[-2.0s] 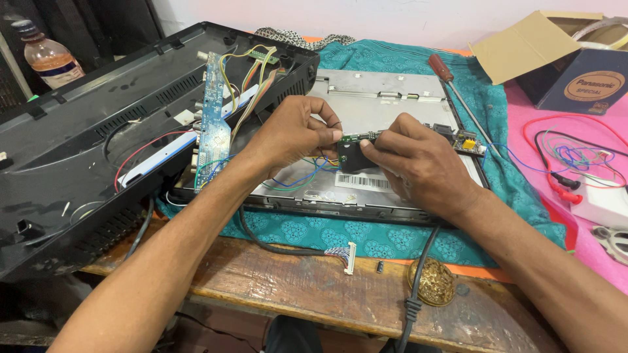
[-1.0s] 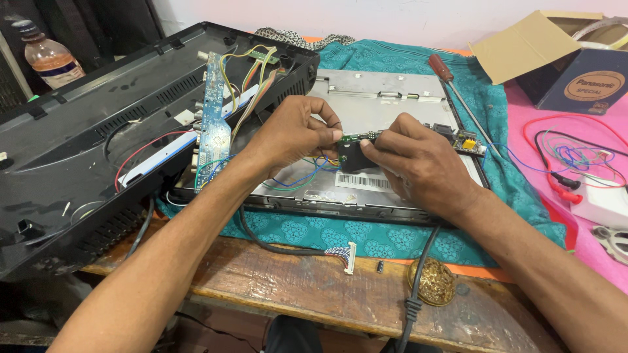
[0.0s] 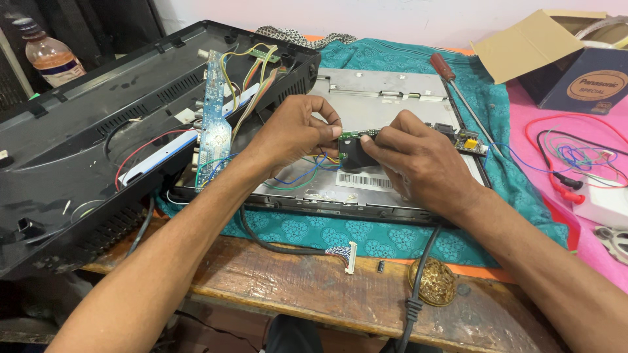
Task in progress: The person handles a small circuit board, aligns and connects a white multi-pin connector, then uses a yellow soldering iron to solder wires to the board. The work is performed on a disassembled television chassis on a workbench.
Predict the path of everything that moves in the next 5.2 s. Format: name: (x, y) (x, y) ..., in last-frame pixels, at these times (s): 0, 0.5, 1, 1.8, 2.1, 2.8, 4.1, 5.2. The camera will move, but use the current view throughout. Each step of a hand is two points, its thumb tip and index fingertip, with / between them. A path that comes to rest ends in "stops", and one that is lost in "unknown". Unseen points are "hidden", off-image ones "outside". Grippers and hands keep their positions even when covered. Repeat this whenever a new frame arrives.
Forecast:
left hand: (340, 129)/(337, 129) (340, 130)/(337, 130) (339, 130)/(337, 129) (340, 131)/(337, 131) (340, 131)/(337, 130) (339, 130)/(336, 130) (342, 135)/(338, 134) (346, 153)/(349, 144)
right hand: (378, 162)/(361, 142) (379, 163)/(362, 143) (379, 165)/(363, 145) (379, 163)/(363, 145) (379, 163)/(363, 146) (380, 163)/(362, 145) (382, 166)/(365, 145) (395, 180)/(370, 159)

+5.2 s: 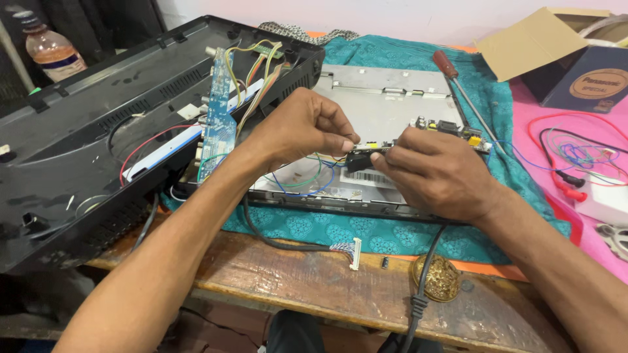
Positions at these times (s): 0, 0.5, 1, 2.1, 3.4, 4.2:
small power supply circuit board with black backing and attached wires: (369, 154) (395, 168) hidden (388, 172) stops
left hand: (349, 150)/(352, 141) (388, 167)/(391, 148) unknown
right hand: (399, 177)/(374, 156) (409, 193)/(396, 176) (308, 162)/(300, 146) (314, 175)/(317, 165) (447, 105)/(443, 105) (444, 114)/(446, 112)

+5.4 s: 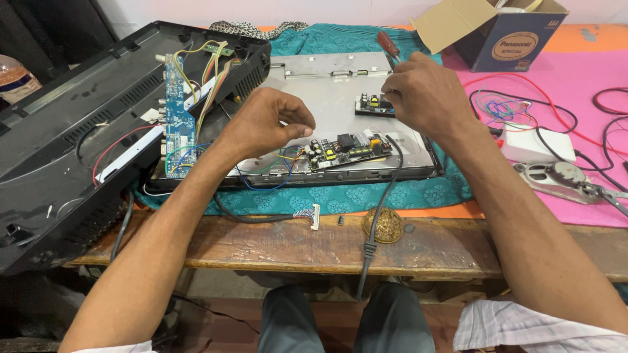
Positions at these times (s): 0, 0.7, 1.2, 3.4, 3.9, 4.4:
small power supply circuit board with black backing and attached wires: (348, 151) (348, 151) (348, 151) (343, 151) (344, 144) (337, 138)
left hand: (308, 132)/(309, 127) (304, 132)/(306, 127) (318, 136)/(321, 128) (312, 176)/(328, 132) (313, 167)/(328, 121) (317, 157)/(328, 121)
right hand: (388, 97)/(389, 95) (392, 98)/(391, 98) (403, 91)/(409, 89) (592, 139)/(592, 134) (390, 147)/(380, 140) (356, 177)/(339, 167)

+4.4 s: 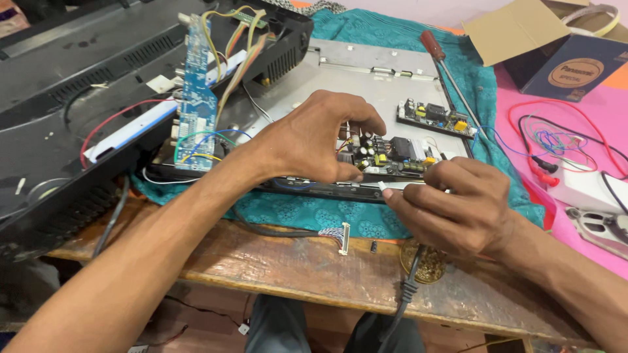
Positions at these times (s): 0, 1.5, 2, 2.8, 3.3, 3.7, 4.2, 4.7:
small power supply circuit board with black backing and attached wires: (392, 157) (414, 159) (423, 159) (422, 160) (422, 160) (421, 159) (418, 158) (416, 160)
left hand: (357, 173)/(378, 132) (368, 180)/(387, 136) stops
right hand: (404, 206)/(389, 193) (401, 198)/(397, 189) (408, 201)/(399, 187) (409, 197)/(400, 181) (411, 200)/(399, 181) (411, 200)/(399, 182) (403, 190)/(397, 184) (403, 192)/(399, 184)

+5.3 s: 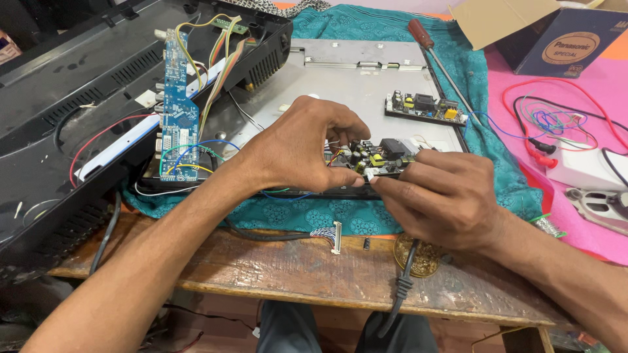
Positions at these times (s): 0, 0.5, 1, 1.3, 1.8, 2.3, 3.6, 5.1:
small white connector with short wires: (370, 176) (368, 178) (370, 178) (370, 178) (370, 179) (369, 180) (453, 92) (440, 105)
left hand: (356, 180)/(359, 139) (357, 182)/(360, 138) (355, 182)/(364, 138) (356, 184)/(364, 139) (356, 184)/(363, 139) (356, 184)/(364, 139) (346, 187)/(360, 137) (342, 170)/(384, 115)
right hand: (388, 190)/(379, 181) (384, 190)/(381, 184) (386, 189)/(383, 186) (384, 192)/(382, 187) (385, 193)/(385, 189) (385, 193)/(383, 187) (466, 95)/(468, 95) (454, 108)/(456, 106)

